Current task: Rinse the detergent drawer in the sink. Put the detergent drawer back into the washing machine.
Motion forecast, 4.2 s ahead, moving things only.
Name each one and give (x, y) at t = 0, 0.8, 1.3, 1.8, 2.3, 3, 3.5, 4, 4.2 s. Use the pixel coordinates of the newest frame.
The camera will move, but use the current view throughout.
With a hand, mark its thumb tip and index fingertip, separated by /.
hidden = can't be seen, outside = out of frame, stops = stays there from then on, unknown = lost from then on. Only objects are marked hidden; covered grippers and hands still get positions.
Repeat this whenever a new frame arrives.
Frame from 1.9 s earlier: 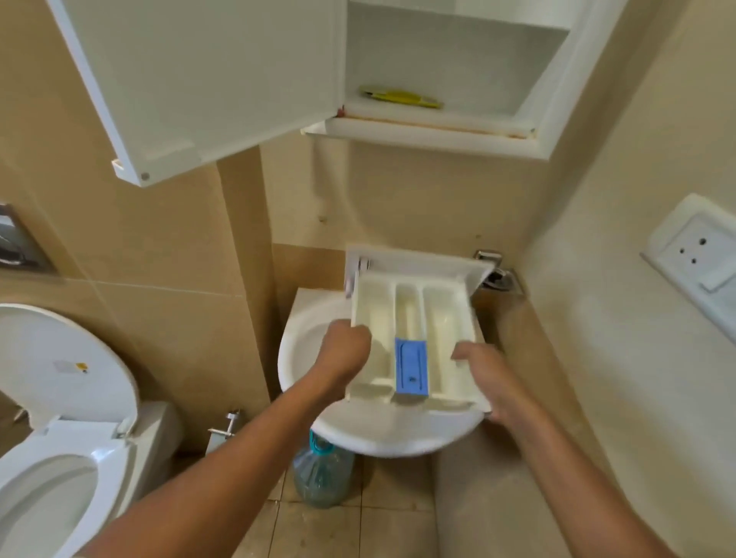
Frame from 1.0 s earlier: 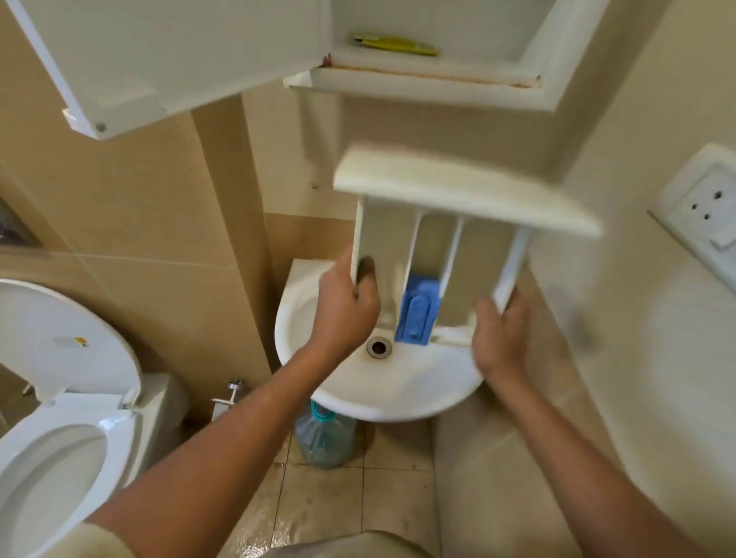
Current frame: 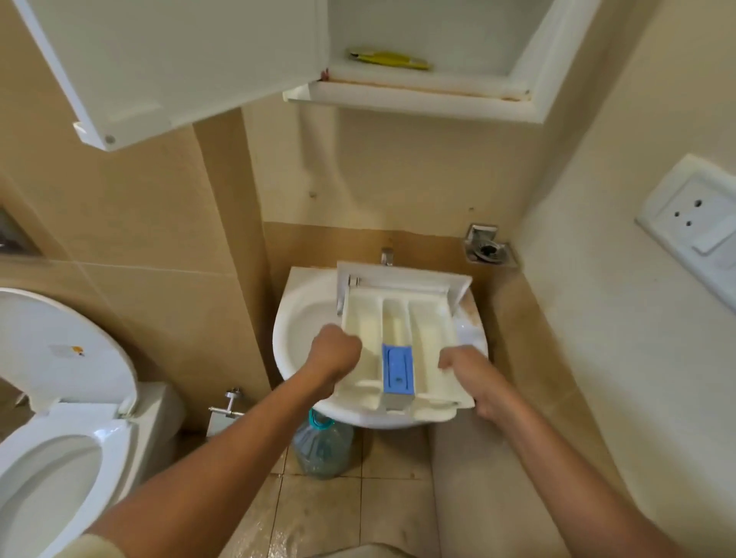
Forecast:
white detergent drawer with blue insert: (398, 341) (429, 240) (387, 390) (385, 346) (363, 372) (225, 532) outside outside outside
left hand: (347, 345)/(354, 346) (360, 249)/(373, 271) (339, 390)/(341, 393) (340, 322)/(337, 337) (325, 326)/(321, 318) outside outside unknown
right hand: (440, 366)/(429, 363) (483, 279)/(470, 266) (431, 420)/(425, 422) (431, 311)/(445, 272) (400, 350)/(396, 351) outside/(262, 547) outside outside outside

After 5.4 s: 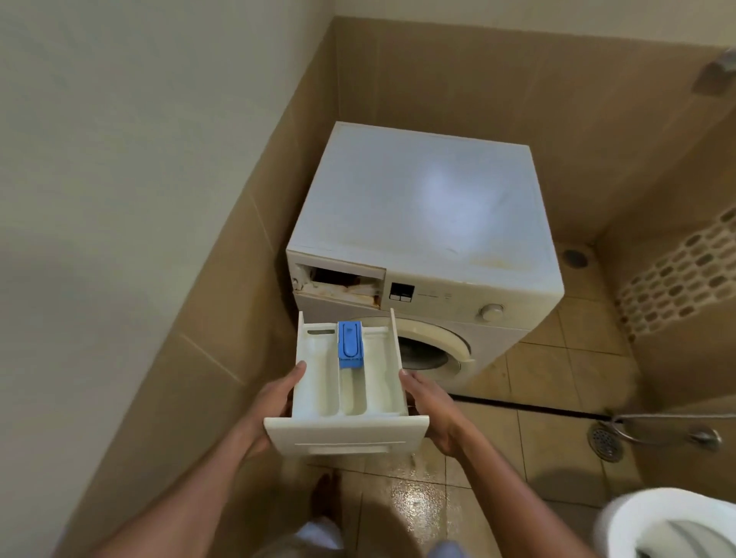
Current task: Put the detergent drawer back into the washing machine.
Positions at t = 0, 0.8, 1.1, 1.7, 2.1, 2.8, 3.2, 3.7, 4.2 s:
white detergent drawer with blue insert: (351, 389) (331, 327) (327, 325) (333, 309) (333, 307) (336, 306) (327, 300) (328, 293) (332, 277)
left hand: (307, 368)/(320, 379) (295, 301)/(303, 317) (292, 300)/(301, 315) (300, 284)/(309, 301) (300, 281)/(308, 298) (265, 323)/(282, 333) (286, 323)/(303, 342) (311, 303)/(316, 322) (319, 278)/(323, 297)
right hand: (402, 373)/(390, 376) (371, 326)/(363, 331) (369, 328)/(359, 329) (371, 305)/(373, 311) (371, 304)/(368, 307) (383, 355)/(377, 346) (322, 347)/(324, 347) (321, 309)/(321, 324) (328, 284)/(325, 297)

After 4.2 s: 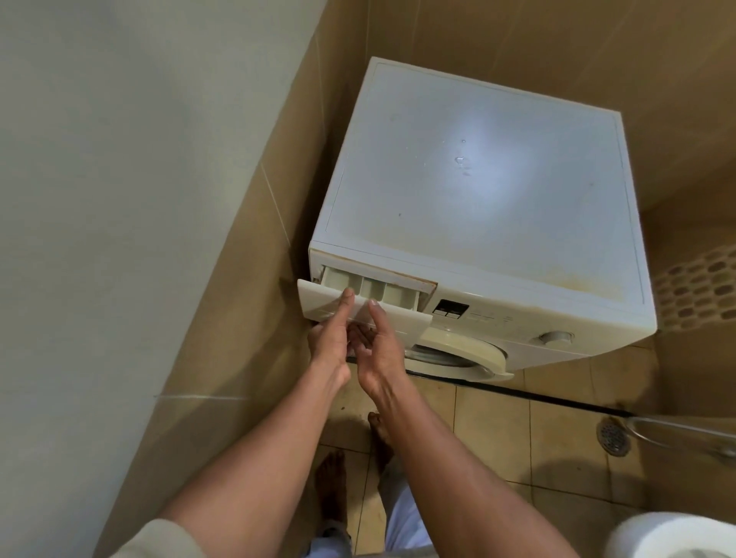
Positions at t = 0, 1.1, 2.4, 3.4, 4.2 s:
white detergent drawer with blue insert: (369, 291) (373, 280) (362, 322) (375, 277) (357, 337)
left hand: (354, 294)/(354, 309) (371, 257)/(369, 270) (351, 340)/(345, 342) (371, 260)/(365, 271) (350, 350)/(343, 351)
right hand: (366, 304)/(358, 315) (385, 261)/(373, 281) (362, 345)/(358, 353) (383, 262)/(377, 282) (362, 353)/(357, 364)

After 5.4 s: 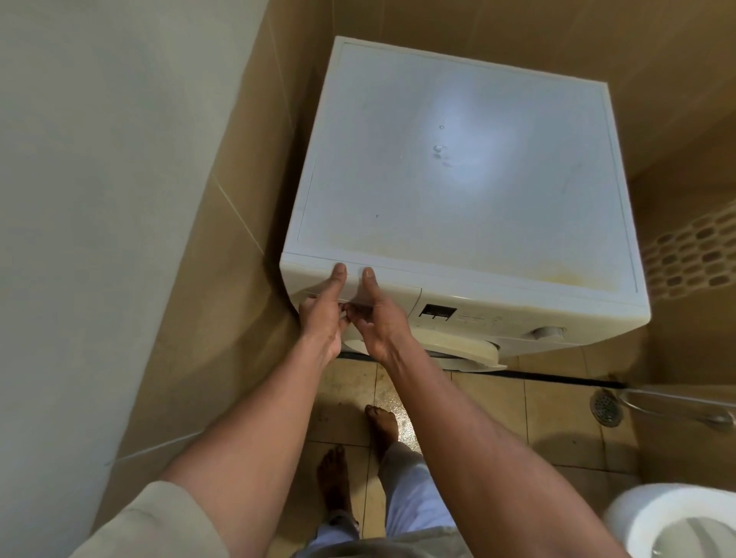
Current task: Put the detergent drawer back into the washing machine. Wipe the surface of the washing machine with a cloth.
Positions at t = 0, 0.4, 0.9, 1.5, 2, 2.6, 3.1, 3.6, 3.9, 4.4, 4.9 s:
white detergent drawer with blue insert: (353, 290) (351, 292) (368, 300) stops
teal plastic basket: hidden hidden hidden hidden hidden hidden hidden hidden hidden (698, 45) (459, 110)
left hand: (347, 270)/(346, 282) (340, 270)/(340, 293) (477, 350)/(477, 347) unknown
right hand: (362, 272)/(352, 291) (362, 276)/(357, 313) (525, 374)/(538, 368) unknown

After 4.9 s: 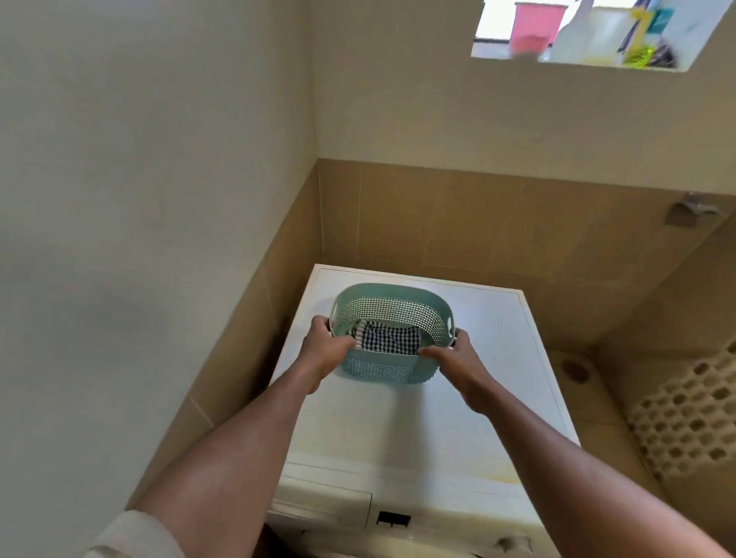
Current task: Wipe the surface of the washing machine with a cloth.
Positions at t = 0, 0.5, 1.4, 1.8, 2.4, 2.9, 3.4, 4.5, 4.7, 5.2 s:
black and white checkered cloth: (386, 337) (386, 337) (381, 346) (382, 327) (449, 504) outside (257, 514) outside outside (298, 518)
left hand: (352, 342)/(339, 328) (350, 346)/(330, 333) (362, 339)/(357, 338) (395, 322)/(391, 319) (445, 514)/(446, 451) outside outside (247, 516)/(265, 463) (240, 503)/(268, 461) (233, 507)/(214, 475)
right hand: (421, 354)/(439, 336) (414, 357)/(435, 339) (393, 353)/(394, 358) (399, 332)/(394, 335) (479, 437)/(420, 431) outside (265, 510)/(241, 480) outside/(243, 514) outside/(291, 521) (275, 490)/(292, 453)

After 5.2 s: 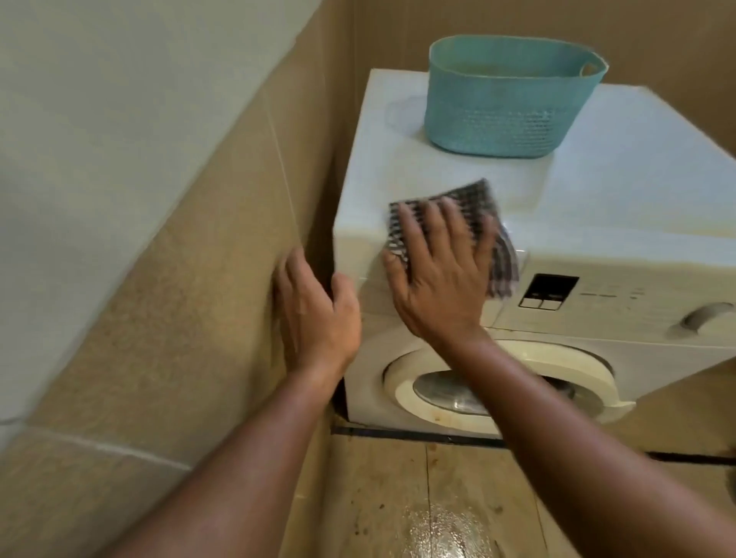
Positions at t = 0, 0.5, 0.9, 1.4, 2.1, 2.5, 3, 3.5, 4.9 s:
black and white checkered cloth: (453, 239) (441, 314) (458, 324) (531, 300) (594, 311) (735, 231) outside (605, 284) (365, 167)
left hand: (336, 273)/(301, 246) (363, 345)/(324, 320) (410, 264)/(411, 230) (447, 267)/(442, 228) (547, 242)/(537, 223) (560, 234)/(533, 221) (557, 238)/(535, 219) (557, 228)/(539, 217) (366, 139)/(335, 152)
right hand: (390, 249)/(409, 203) (431, 363)/(402, 331) (420, 351)/(424, 301) (504, 328)/(488, 290) (565, 301)/(623, 306) (723, 227)/(721, 214) outside (581, 277)/(629, 283) (336, 223)/(313, 180)

